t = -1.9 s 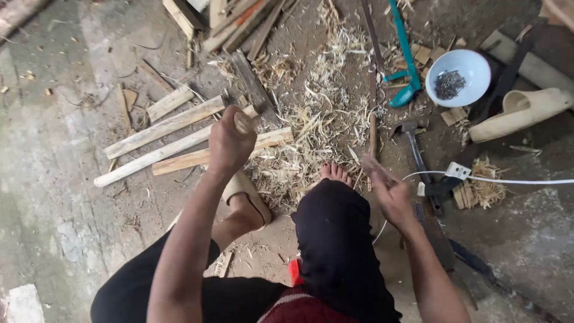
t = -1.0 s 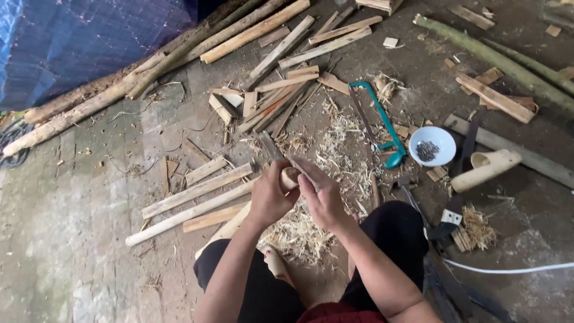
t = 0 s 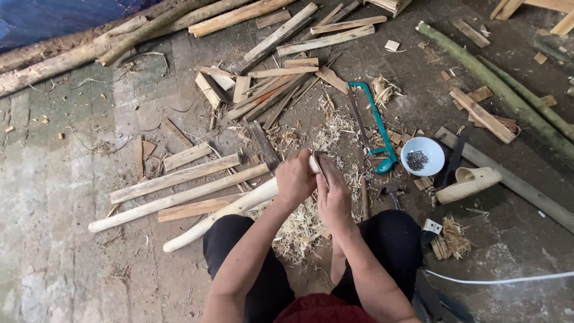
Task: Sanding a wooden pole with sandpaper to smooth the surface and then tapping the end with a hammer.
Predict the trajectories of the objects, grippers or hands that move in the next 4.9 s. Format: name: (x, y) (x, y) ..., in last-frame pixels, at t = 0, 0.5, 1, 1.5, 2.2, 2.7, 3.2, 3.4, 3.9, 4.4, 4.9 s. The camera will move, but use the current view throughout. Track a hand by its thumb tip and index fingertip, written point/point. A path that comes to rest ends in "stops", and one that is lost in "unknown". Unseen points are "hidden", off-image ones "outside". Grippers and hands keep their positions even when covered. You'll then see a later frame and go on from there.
reddish-brown sandpaper: (324, 168) (327, 171) (329, 172) (324, 170) (326, 178) (325, 175) (322, 176) (320, 176) (327, 174) (323, 191) (328, 184)
left hand: (312, 175)/(308, 163) (325, 181)/(321, 175) (318, 178)/(312, 168) (323, 177)/(312, 171) (309, 197)/(308, 174) (315, 193)/(313, 180) (318, 179)/(314, 175) (317, 176)/(311, 173) (309, 200)/(308, 189) (306, 183)/(304, 170) (307, 192)/(308, 178)
right hand: (318, 175)/(318, 158) (324, 174)/(321, 160) (327, 178)/(323, 163) (324, 183)/(321, 164) (331, 191)/(321, 171) (323, 187)/(319, 166) (322, 192)/(321, 173) (321, 195)/(318, 175) (326, 175)/(321, 163) (320, 204)/(317, 188) (322, 201)/(315, 185)

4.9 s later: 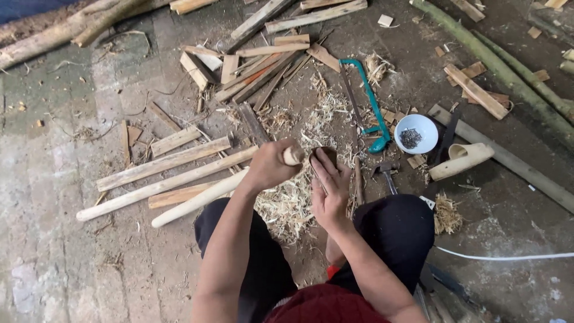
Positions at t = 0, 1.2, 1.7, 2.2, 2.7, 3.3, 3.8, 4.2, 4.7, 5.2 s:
pale peeled wooden pole: (228, 185) (219, 192) (228, 191) (233, 186) (232, 189) (235, 189) (235, 192) stops
left hand: (301, 170)/(303, 155) (302, 183)/(306, 163) (309, 183)/(312, 163) (296, 167)/(296, 154) (298, 169)/(298, 155) (305, 169)/(305, 157) (306, 174)/(308, 163) (314, 169)/(312, 161) (309, 173)/(309, 157) (312, 174)/(313, 162)
right hand: (317, 177)/(310, 161) (318, 180)/(315, 172) (310, 181)/(310, 164) (319, 167)/(306, 158) (312, 178)/(301, 163) (321, 170)/(315, 172) (326, 162)/(318, 176) (321, 165)/(321, 156) (328, 173)/(322, 151) (316, 164)/(316, 155)

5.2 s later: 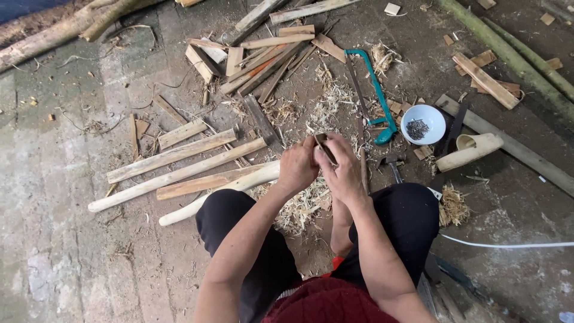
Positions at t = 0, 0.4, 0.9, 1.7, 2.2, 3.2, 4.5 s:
left hand: (315, 164)/(316, 151) (315, 163)/(315, 147) (317, 161)/(314, 135) (327, 165)/(322, 138) (313, 160)/(310, 126) (322, 158)/(317, 130) (320, 159)/(308, 124)
right hand: (318, 152)/(318, 143) (323, 161)/(322, 143) (327, 160)/(325, 142) (325, 156)/(323, 139) (328, 161)/(325, 142) (325, 155)/(321, 141) (318, 160)/(315, 156)

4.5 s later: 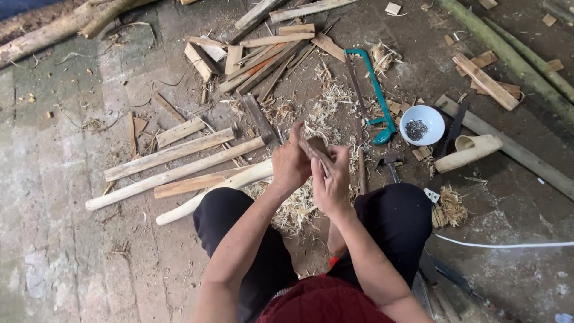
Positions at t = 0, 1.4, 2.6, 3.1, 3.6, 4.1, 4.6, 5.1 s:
pale peeled wooden pole: (239, 181) (245, 184) (207, 157) (212, 44) (222, 100) (237, 188) (212, 229) (212, 114)
reddish-brown sandpaper: (317, 152) (324, 145) (328, 160) (292, 154) (268, 124) (282, 151) (284, 168) (255, 152)
left hand: (316, 159)/(304, 124) (318, 164)/(312, 128) (132, 61)/(78, 73) outside unknown
right hand: (314, 160)/(311, 155) (329, 148)/(316, 143) (334, 164)/(326, 178) (298, 162)/(289, 164) (275, 129)/(265, 140) (290, 149)/(281, 162) (284, 164)/(278, 175) (246, 172)/(242, 124)

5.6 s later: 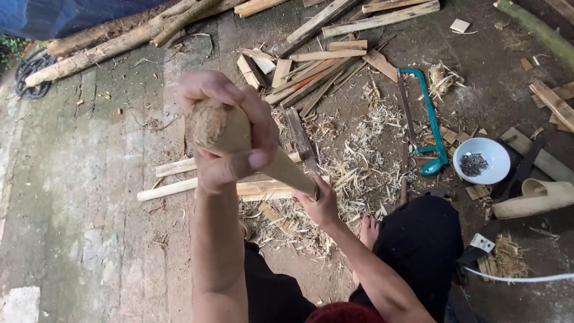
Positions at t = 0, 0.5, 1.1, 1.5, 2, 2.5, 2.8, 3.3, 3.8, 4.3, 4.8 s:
pale peeled wooden pole: (274, 163) (245, 139) (218, 153) (233, 151) (238, 120) (224, 126) (209, 131) (227, 129) (225, 144) (222, 151) (218, 195)
reddish-brown sandpaper: (315, 188) (314, 185) (311, 182) (286, 174) (272, 158) (252, 155) (316, 184) (319, 186) (301, 181) (271, 164) (309, 187)
left hand: (267, 149)/(229, 111) (232, 73)/(180, 51) (169, 56)/(113, 58) (165, 69)/(131, 48) (211, 46)/(141, 40) (177, 54)/(125, 54) (153, 66)/(114, 58) (192, 70)/(154, 52) (202, 85)/(169, 68) (177, 101)/(150, 69) (177, 137)/(190, 115)
right hand: (293, 191)/(301, 180) (301, 187)/(308, 179) (299, 185)/(304, 177) (274, 168)/(289, 149) (253, 153)/(274, 120) (230, 165)/(255, 122) (297, 188)/(315, 172) (296, 185)/(314, 168) (282, 177)/(294, 164) (243, 162)/(251, 133) (291, 194)/(311, 162)

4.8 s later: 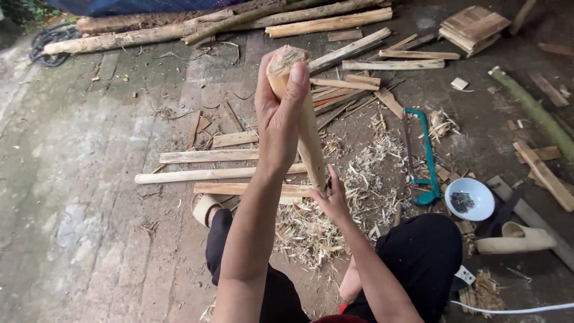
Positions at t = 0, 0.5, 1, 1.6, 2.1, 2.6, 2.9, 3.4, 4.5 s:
pale peeled wooden pole: (308, 135) (308, 149) (301, 90) (312, 107) (301, 87) (295, 99) (313, 131) (352, 130) (318, 112)
reddish-brown sandpaper: (326, 187) (332, 165) (314, 140) (323, 176) (316, 184) (333, 212) (350, 207) (365, 152) (353, 115)
left hand: (303, 73)/(302, 67) (307, 82)/(312, 73) (310, 35)/(298, 25) (325, 46)/(310, 30) (293, 23)/(282, 18) (280, 36)/(269, 28) (305, 75)/(293, 68) (381, 145)/(373, 104) (348, 117)/(335, 100)
right hand: (310, 189)/(331, 165) (338, 171)/(335, 129) (291, 136)/(305, 124) (306, 167)/(312, 164) (298, 185)/(320, 167) (341, 193)/(326, 193) (343, 170)/(331, 177) (358, 128)/(335, 132) (348, 125)/(335, 141)

